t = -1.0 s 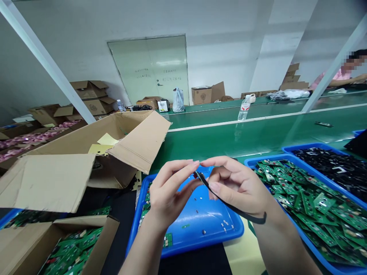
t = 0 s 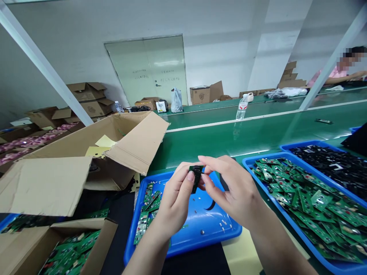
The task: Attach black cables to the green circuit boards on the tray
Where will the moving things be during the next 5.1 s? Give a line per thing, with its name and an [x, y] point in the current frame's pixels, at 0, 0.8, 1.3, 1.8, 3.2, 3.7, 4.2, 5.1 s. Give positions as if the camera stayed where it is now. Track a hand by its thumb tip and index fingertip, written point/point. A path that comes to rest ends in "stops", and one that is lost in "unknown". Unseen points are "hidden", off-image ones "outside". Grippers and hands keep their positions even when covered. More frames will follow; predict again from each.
green circuit board: [196, 177] [194, 185] [192, 177] [193, 177] [179, 166] [195, 176] [201, 185] [198, 180]
black foam strip: [210, 200] [207, 182] [205, 162] [206, 178] [196, 180] [211, 191] [212, 196] [211, 190]
left hand: [194, 174]/[208, 164] [198, 177]/[203, 194] [196, 185]/[205, 168] [198, 184]/[201, 164] [181, 173]/[181, 156] [193, 178]/[197, 168] [195, 186]/[203, 177] [206, 194]/[202, 167]
right hand: [209, 175]/[198, 159] [209, 173]/[192, 169] [209, 173]/[202, 154] [209, 180]/[205, 183] [254, 174]/[242, 166] [201, 184]/[191, 174] [205, 194]/[205, 185] [202, 186]/[202, 187]

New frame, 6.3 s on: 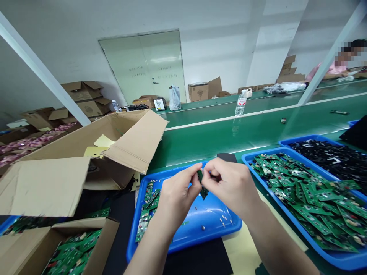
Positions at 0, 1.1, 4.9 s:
green circuit board: [203, 186] [187, 173] hidden
left hand: [197, 175]/[205, 168] [176, 167]/[169, 165] [175, 170]/[170, 164]
right hand: [210, 168]/[209, 177] [198, 183]/[201, 173] [327, 194]/[329, 183]

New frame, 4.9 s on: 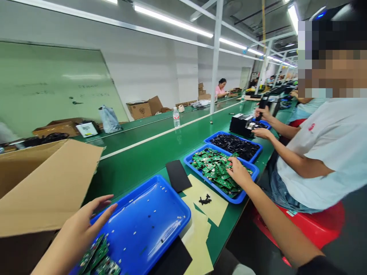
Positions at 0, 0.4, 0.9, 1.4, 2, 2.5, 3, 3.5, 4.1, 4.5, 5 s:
black foam strip: hidden [223, 177] [188, 187] [136, 192] [136, 190] [130, 205] [128, 201] [133, 196] [129, 197] [133, 196] [134, 192]
green circuit board: hidden hidden hidden [69, 228] [108, 209] [114, 206] [112, 207] [111, 206] [116, 208] [126, 208] [127, 209]
left hand: [119, 202]/[115, 200] [102, 236]/[96, 246] [111, 237]/[109, 239] [54, 224]/[73, 202] [116, 197]/[120, 187] [127, 198]/[127, 188] [124, 196]/[124, 188] [119, 192]/[124, 186] [120, 196]/[130, 190] [128, 199]/[140, 188] [128, 196]/[140, 189]
right hand: [230, 168]/[229, 162] [220, 180]/[222, 172] [185, 193]/[184, 184] [140, 206]/[135, 192] [141, 190]/[135, 189] [136, 190]/[127, 193] [131, 202]/[131, 205] [135, 195]/[137, 202] [137, 197]/[137, 206] [137, 195]/[140, 204] [138, 193]/[143, 200]

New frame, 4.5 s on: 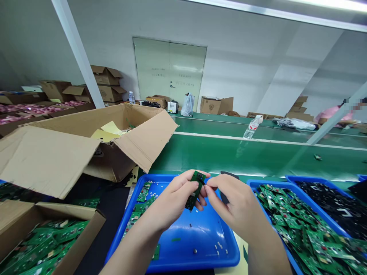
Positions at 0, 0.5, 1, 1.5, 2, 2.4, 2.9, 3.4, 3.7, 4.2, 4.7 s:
black foam strip: [205, 184] [206, 180] [204, 176] [205, 181] [204, 164] [204, 162] [210, 166] [216, 169] [206, 172] [216, 192] [217, 197]
green circuit board: [195, 190] [195, 192] [196, 189] [201, 184] [195, 180] [199, 177] [202, 177] [200, 174] [198, 171] [207, 177] [208, 183]
left hand: [201, 184]/[213, 180] [201, 180]/[212, 182] [204, 176]/[200, 192] [204, 180]/[199, 202] [199, 174]/[200, 191] [201, 177]/[209, 180] [204, 183]/[210, 169] [201, 181]/[206, 167] [198, 178]/[203, 161] [201, 181]/[210, 168] [205, 195]/[211, 173]
right hand: [211, 187]/[208, 198] [211, 185]/[210, 195] [213, 181]/[211, 188] [216, 175]/[206, 182] [226, 176]/[223, 167] [208, 178]/[203, 174] [211, 175]/[208, 178] [212, 178]/[209, 180] [215, 185]/[209, 172] [214, 185]/[210, 172] [212, 188]/[210, 174]

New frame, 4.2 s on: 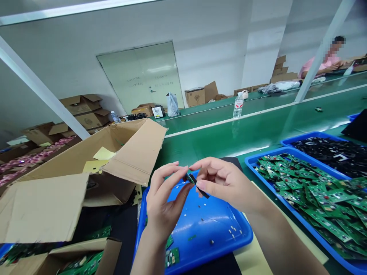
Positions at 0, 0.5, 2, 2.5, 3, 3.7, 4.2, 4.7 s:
green circuit board: [190, 179] [192, 184] [195, 185] [195, 195] [196, 185] [190, 182] stops
left hand: [188, 183]/[189, 170] [194, 196]/[190, 174] [193, 187]/[190, 169] [191, 186]/[197, 172] [198, 199]/[197, 178] [194, 190]/[193, 173] [190, 188]/[190, 173] [192, 188]/[191, 170]
right hand: [198, 184]/[191, 173] [197, 188]/[192, 175] [203, 170]/[196, 175] [206, 170]/[196, 171] [205, 177]/[205, 180] [203, 182]/[196, 185] [198, 185]/[200, 191] [199, 184]/[200, 191]

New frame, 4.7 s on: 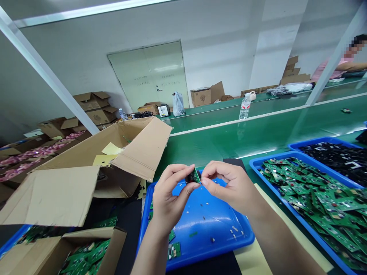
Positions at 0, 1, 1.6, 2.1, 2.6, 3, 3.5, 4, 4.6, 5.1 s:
green circuit board: [193, 176] [204, 196] [214, 196] [260, 183] hidden hidden hidden hidden hidden hidden
black foam sheet with yellow backing: [202, 265] [202, 265] [202, 265] [202, 265] [202, 265] [202, 265] [202, 265] outside outside outside
left hand: [196, 184]/[196, 167] [203, 177]/[204, 181] [214, 179]/[211, 182] [177, 261]/[181, 236] outside outside outside outside outside outside
right hand: [203, 181]/[204, 188] [205, 170]/[199, 175] [212, 169]/[207, 176] [273, 181]/[264, 180] [283, 161]/[304, 173] outside outside outside outside outside

